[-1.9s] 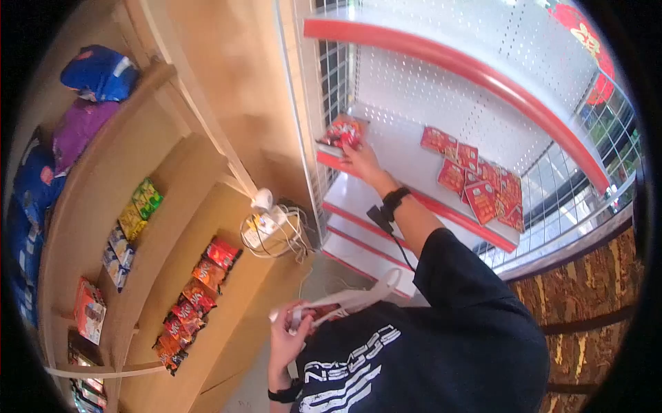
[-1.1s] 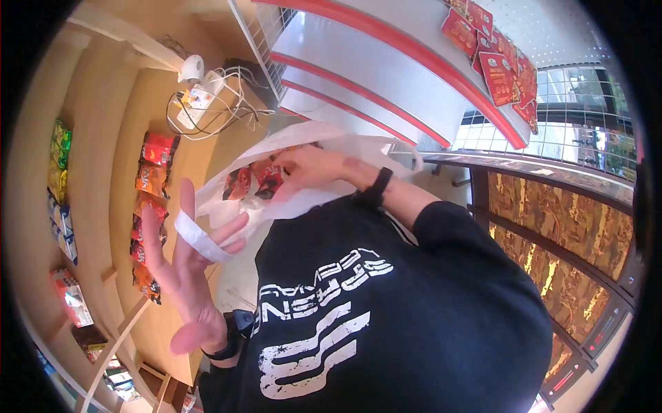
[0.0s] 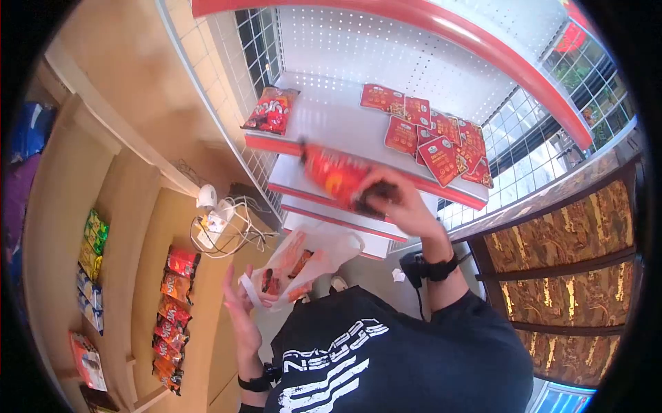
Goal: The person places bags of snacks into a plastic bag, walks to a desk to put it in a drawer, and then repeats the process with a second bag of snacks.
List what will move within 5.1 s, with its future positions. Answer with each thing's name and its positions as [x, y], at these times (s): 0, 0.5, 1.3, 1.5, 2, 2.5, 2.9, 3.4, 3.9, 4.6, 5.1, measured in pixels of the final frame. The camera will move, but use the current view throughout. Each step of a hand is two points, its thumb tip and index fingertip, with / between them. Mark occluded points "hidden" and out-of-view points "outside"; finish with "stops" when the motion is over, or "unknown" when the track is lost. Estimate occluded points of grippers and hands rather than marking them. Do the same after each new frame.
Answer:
red snack bag: [341, 178] [305, 115] stops
red snack bag: [271, 282] hidden hidden hidden hidden hidden [321, 229] [358, 127] [344, 124] stops
orange snack bag: [300, 262] [249, 293] [286, 268] [301, 257] hidden hidden hidden hidden [290, 293] [295, 269] hidden
white plastic bag with orange print: [298, 264] [263, 281] [279, 268] [299, 261] [295, 279] [316, 293] [289, 277] [268, 289] [296, 298] [334, 265] [331, 295]
left hand: [224, 302]/[231, 266] [220, 321]/[228, 289] [213, 352]/[231, 284] [224, 374]/[256, 288] [273, 391]/[313, 295] [250, 331]/[265, 261] [196, 291]/[208, 268] [242, 301]/[250, 282] [248, 307]/[255, 290] [310, 353]/[300, 283] outside/[302, 330]
right hand: [372, 203]/[366, 190] [306, 150]/[306, 119] [283, 284]/[277, 281] [287, 293]/[274, 287] [282, 296]/[272, 291] [298, 285]/[289, 277] [339, 231]/[335, 221] [358, 158]/[365, 155] [348, 133]/[365, 112] [291, 279]/[285, 270] [293, 286]/[282, 275]

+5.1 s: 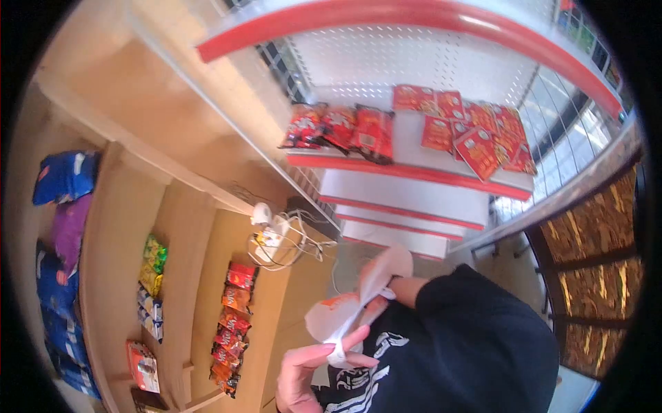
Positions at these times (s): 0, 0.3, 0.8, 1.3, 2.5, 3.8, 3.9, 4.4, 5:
orange snack bag: hidden hidden hidden [338, 278] [415, 135] [415, 137] [415, 137] [415, 137] hidden
white plastic bag with orange print: [350, 305] [342, 321] [344, 321] [332, 280] [342, 310] [342, 362] [335, 381] outside outside
left hand: outside/[324, 336] [317, 368]/[316, 303] [324, 333]/[315, 299] [312, 307]/[300, 287] [308, 309]/[302, 299] [368, 398]/[356, 381] outside/[294, 410] outside outside
right hand: [345, 294]/[335, 283] [352, 312]/[339, 307] [337, 315]/[322, 316] [344, 272]/[342, 263] [428, 149]/[425, 148] [342, 357]/[325, 338] [338, 368]/[324, 355] outside outside

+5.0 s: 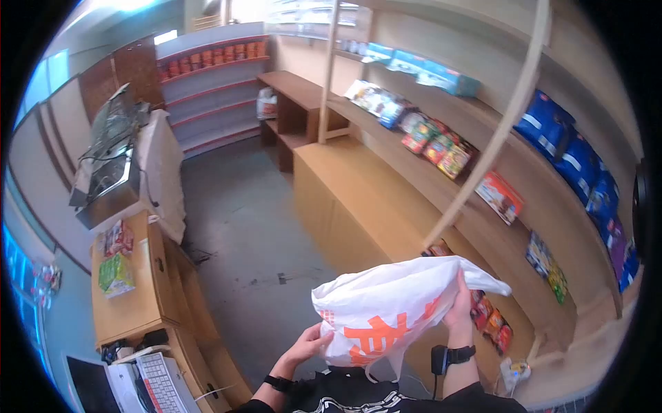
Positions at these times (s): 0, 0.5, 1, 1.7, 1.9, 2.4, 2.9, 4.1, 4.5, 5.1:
white plastic bag with orange print: [383, 310] [320, 282] [298, 237] [227, 207] [220, 202] [226, 199] [230, 179] [226, 199] [217, 214] [218, 242]
left hand: [332, 333]/[339, 327] [278, 284]/[280, 283] [285, 251]/[279, 241] [224, 213]/[214, 200] [223, 219]/[223, 215] [213, 201]/[213, 204] [220, 188]/[224, 196] [220, 208]/[222, 215] [220, 214]/[197, 230] [215, 248]/[214, 257]
right hand: [460, 272]/[444, 265] [359, 284]/[354, 282] [325, 228]/[326, 199] [235, 206]/[227, 202] [223, 186]/[214, 178] [227, 192]/[223, 196] [227, 161]/[223, 170] [229, 182]/[222, 194] [223, 206]/[224, 215] [217, 236]/[203, 253]

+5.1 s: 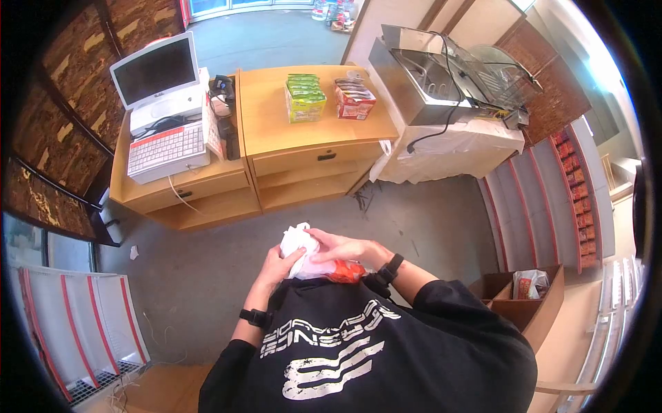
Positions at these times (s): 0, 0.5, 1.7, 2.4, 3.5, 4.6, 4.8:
white plastic bag with orange print: [313, 256] [378, 228] [452, 245] [410, 159] [302, 163] hidden hidden
wooden drawer with black handle: [326, 157] [326, 157] [326, 159] [333, 163] [333, 179] [339, 153] [355, 151]
left hand: [304, 251]/[300, 245] [326, 203]/[325, 207] [318, 163]/[319, 165] [326, 175]/[329, 176] [332, 193]/[333, 190] [337, 151]/[343, 162] [385, 170]/[382, 175]
right hand: [311, 261]/[303, 231] [377, 227]/[372, 221] [451, 242]/[448, 238] [414, 164]/[412, 153] [303, 167]/[315, 158] [406, 295]/[402, 299] [411, 303]/[407, 306]

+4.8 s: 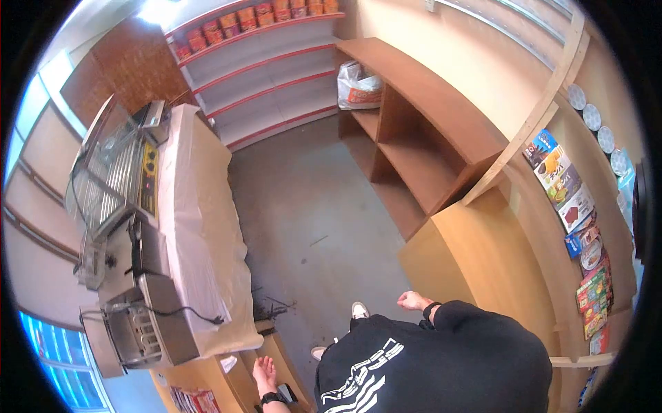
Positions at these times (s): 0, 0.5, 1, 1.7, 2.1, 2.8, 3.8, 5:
white plastic bag of assorted snacks: [358, 87] [358, 87] [358, 87] [358, 87] [358, 87] [358, 87] [349, 86] [344, 72]
left hand: [253, 358]/[260, 357] [287, 264]/[280, 260] [271, 226]/[269, 226] [268, 182]/[264, 185] [270, 179]/[267, 185] [274, 121]/[273, 125] [258, 116]/[256, 119] [256, 116]/[257, 119]
right hand: [397, 304]/[399, 303] [404, 268]/[405, 268] [405, 233]/[405, 235] [369, 159]/[371, 161] [338, 115]/[338, 118] [354, 128]/[354, 133] [350, 66]/[359, 74] [336, 64]/[339, 64]

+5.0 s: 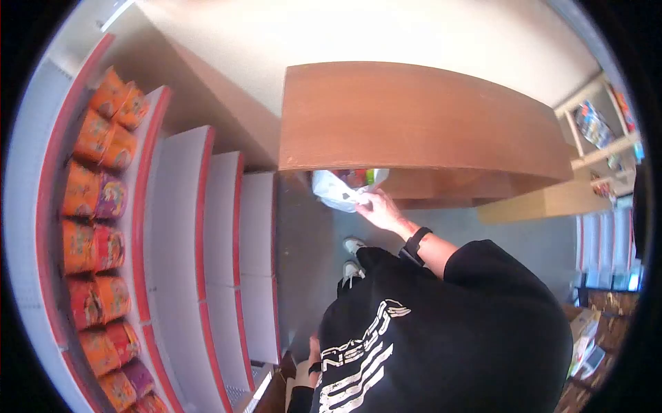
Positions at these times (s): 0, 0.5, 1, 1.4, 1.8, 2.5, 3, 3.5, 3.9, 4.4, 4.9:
white plastic bag of assorted snacks: [346, 188] [385, 210] [443, 288] [501, 306] [532, 317] [579, 302] [592, 286] [602, 285] [609, 259] [614, 236] [594, 257]
orange and yellow snack packet: hidden [367, 191] [433, 302] [500, 319] [536, 320] [582, 312] [583, 298] [584, 288] [597, 267] [607, 222] [578, 196]
left hand: [323, 346]/[324, 343] [306, 301]/[304, 301] [396, 270]/[393, 256] [493, 279]/[485, 281] [559, 300]/[553, 303] [589, 302]/[584, 305] [601, 294]/[597, 296] [612, 280]/[610, 284] [617, 252]/[614, 258] [626, 245]/[621, 251] [613, 279]/[608, 280]
right hand: [359, 205]/[358, 198] [423, 234]/[427, 241] [500, 305]/[499, 309] [531, 331]/[525, 335] [536, 340]/[533, 342] [563, 333]/[561, 334] [571, 302]/[570, 298] [585, 289]/[583, 282] [600, 270]/[598, 266] [613, 227]/[610, 224] [583, 197]/[579, 196]

